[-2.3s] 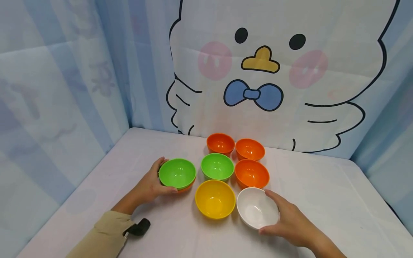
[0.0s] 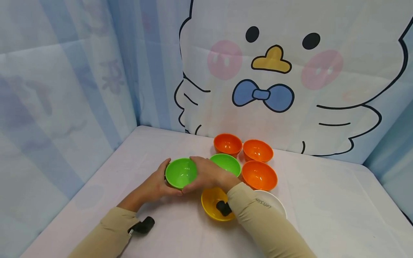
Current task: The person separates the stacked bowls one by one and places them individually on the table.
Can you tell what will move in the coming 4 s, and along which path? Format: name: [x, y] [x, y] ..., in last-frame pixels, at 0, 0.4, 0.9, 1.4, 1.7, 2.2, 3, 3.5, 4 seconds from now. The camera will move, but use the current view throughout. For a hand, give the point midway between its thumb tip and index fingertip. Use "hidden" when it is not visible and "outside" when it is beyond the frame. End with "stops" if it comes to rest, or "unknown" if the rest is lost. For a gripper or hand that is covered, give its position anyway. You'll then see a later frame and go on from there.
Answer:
green plastic bowl: [183, 173] [184, 168] [219, 165] [260, 168] [284, 176] [299, 188] [297, 197] [296, 198] hidden
orange plastic bowl: [183, 186] [182, 185] [184, 176] [185, 176] [185, 176] [185, 176] [184, 176] [181, 176] hidden
right hand: [187, 172] [191, 167] [223, 164] [263, 169] [286, 175] [303, 187] [300, 196] [300, 196] unknown

